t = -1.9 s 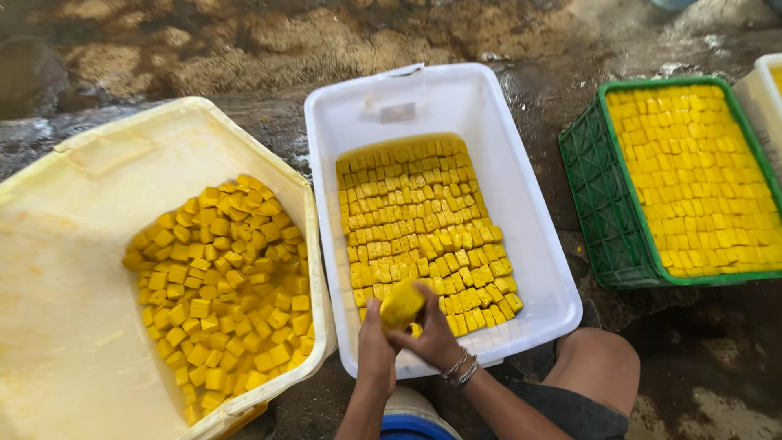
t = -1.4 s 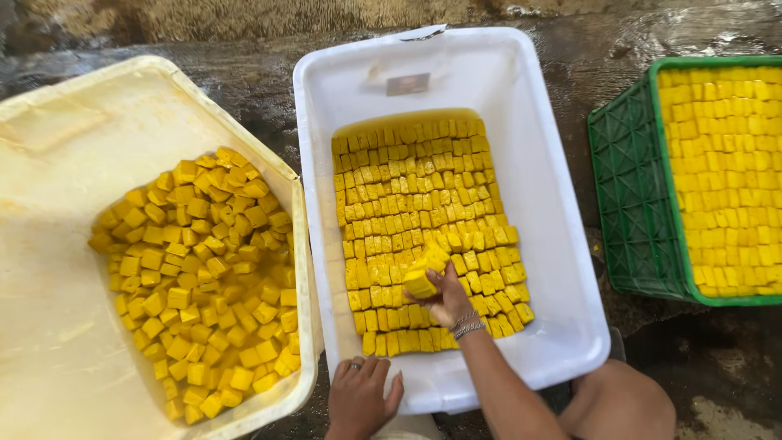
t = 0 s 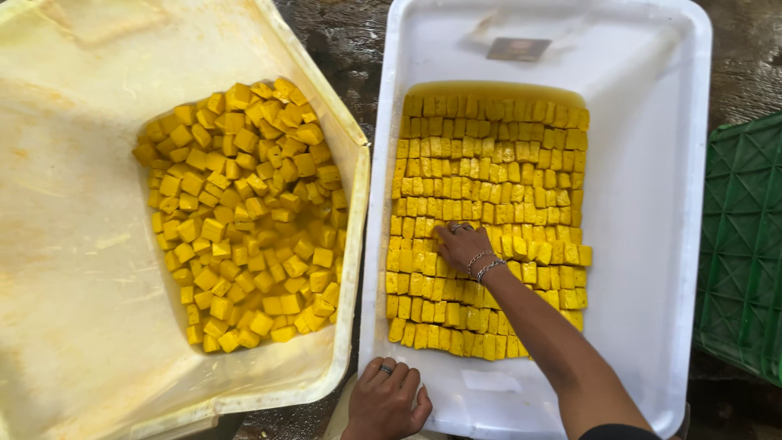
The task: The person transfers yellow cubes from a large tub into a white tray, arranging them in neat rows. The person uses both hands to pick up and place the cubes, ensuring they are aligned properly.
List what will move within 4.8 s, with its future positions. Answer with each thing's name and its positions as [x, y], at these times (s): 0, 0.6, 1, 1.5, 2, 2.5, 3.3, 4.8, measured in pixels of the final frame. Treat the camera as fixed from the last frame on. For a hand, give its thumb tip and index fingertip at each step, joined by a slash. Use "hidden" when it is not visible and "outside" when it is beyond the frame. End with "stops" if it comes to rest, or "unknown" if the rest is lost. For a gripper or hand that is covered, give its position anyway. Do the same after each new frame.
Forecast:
left hand: [419, 385]/[408, 385] [428, 380]/[417, 379] [383, 374]/[383, 363] [135, 271]/[148, 263] [141, 268]/[155, 260] [130, 273]/[147, 265] [142, 266]/[157, 259] [136, 270]/[155, 261]
right hand: [443, 246]/[439, 230] [453, 206]/[453, 197] [322, 234]/[316, 220] [368, 239]/[367, 228] [369, 262]/[375, 248] [349, 265]/[335, 254] [314, 266]/[314, 256] [241, 242]/[244, 248]

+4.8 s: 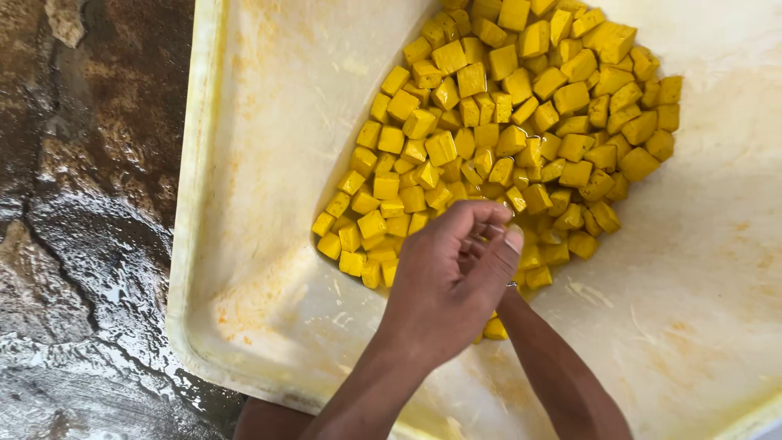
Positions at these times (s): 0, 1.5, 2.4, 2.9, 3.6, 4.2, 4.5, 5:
stack of yellow cubes: hidden hidden outside outside outside [621, 349] [592, 345] [588, 349]
left hand: [517, 236]/[507, 217] [525, 231]/[508, 210] outside outside outside outside outside outside
right hand: [500, 216]/[484, 217] [530, 243]/[510, 226] outside outside outside [614, 367]/[639, 335] [590, 361]/[588, 338] [576, 357]/[585, 330]

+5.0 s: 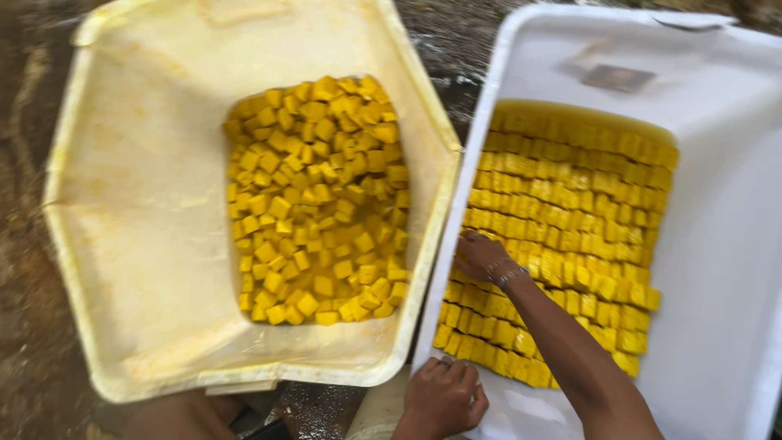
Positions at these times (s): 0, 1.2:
left hand: [477, 387]/[465, 383] [300, 262]/[303, 253]
right hand: [458, 262]/[451, 239] [406, 167]/[410, 163]

